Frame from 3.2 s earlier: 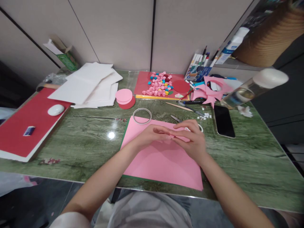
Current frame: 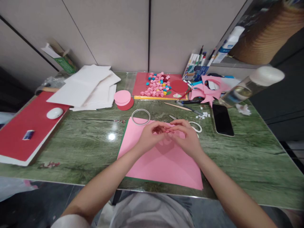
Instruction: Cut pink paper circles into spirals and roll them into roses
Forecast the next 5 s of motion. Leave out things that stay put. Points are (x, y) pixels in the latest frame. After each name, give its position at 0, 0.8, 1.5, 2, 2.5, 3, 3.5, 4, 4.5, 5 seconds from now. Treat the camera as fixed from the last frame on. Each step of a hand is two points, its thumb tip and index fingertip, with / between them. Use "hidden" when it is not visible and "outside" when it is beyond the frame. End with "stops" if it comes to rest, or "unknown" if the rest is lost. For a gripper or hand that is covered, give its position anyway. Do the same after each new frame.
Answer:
left hand: (171, 134)/(170, 129) (170, 134)/(170, 127) (169, 133)/(166, 124) (168, 131)/(165, 122) (167, 135)/(169, 126) (171, 141)/(173, 127) (166, 130)/(166, 122) (167, 131)/(166, 122) stops
right hand: (168, 134)/(167, 132) (170, 131)/(168, 130) (171, 131)/(168, 130) (172, 131)/(169, 131) (173, 130)/(169, 128) (171, 131)/(167, 132) (174, 133)/(172, 131) (169, 132)/(169, 130) stops

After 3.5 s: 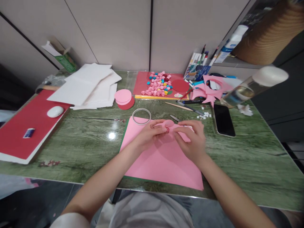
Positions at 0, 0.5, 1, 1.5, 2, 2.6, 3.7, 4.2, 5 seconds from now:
left hand: (167, 129)/(167, 122) (168, 131)/(167, 122) (168, 130)/(166, 121) (168, 131)/(165, 123) (169, 132)/(166, 122) (170, 138)/(170, 129) (172, 136)/(169, 131) (171, 139)/(172, 135) (170, 133)/(169, 125)
right hand: (175, 133)/(174, 131) (170, 132)/(170, 130) (169, 131)/(169, 131) (168, 132)/(168, 131) (170, 131)/(169, 131) (171, 137)/(169, 137) (174, 137)/(171, 136) (172, 140)/(172, 138) (171, 133)/(172, 132)

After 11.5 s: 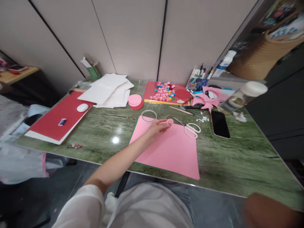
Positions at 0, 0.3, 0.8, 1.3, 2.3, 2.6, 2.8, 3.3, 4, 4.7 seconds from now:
left hand: (170, 124)/(168, 120) (169, 123)/(168, 119) (171, 124)/(169, 119) (172, 126)/(169, 120) (171, 124)/(168, 120) (171, 127)/(169, 121) (170, 128)/(171, 123) (172, 128)/(170, 121) (172, 126)/(169, 121) (174, 130)/(171, 125)

